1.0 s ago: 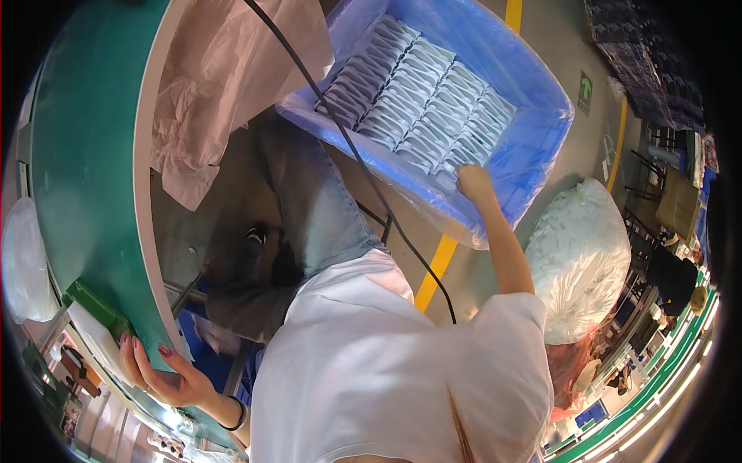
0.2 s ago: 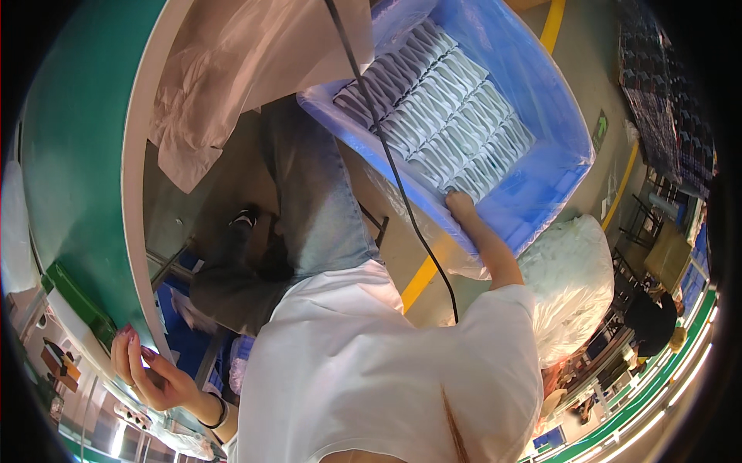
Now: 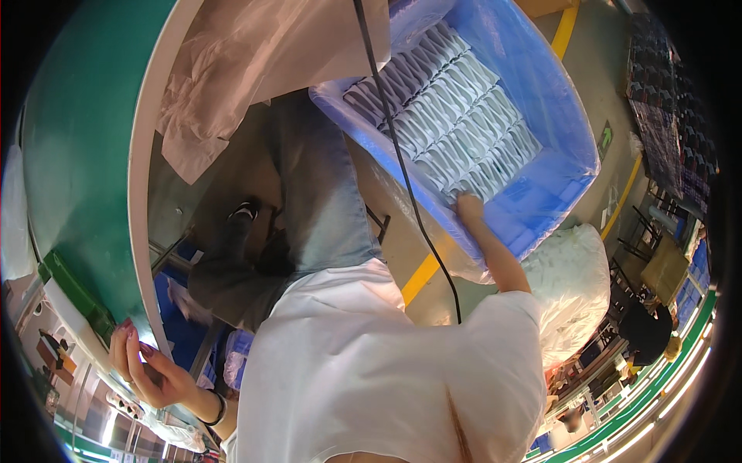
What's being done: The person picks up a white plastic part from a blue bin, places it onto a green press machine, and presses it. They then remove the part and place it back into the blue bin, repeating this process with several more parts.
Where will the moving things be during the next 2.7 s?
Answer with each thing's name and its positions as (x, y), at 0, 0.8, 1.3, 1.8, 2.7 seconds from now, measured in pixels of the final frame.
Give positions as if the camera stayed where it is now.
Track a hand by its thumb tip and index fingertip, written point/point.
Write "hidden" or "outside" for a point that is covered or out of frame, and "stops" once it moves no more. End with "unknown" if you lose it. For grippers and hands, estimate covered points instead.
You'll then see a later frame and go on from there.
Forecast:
left hand: (135, 347)/(124, 330) (134, 348)/(124, 330) (135, 348)/(125, 331) (135, 347)/(126, 332) (248, 215)/(229, 191)
right hand: (459, 202)/(460, 198) (465, 203)/(466, 204) (462, 208)/(463, 208) (459, 198)/(460, 197) (271, 43)/(315, 10)

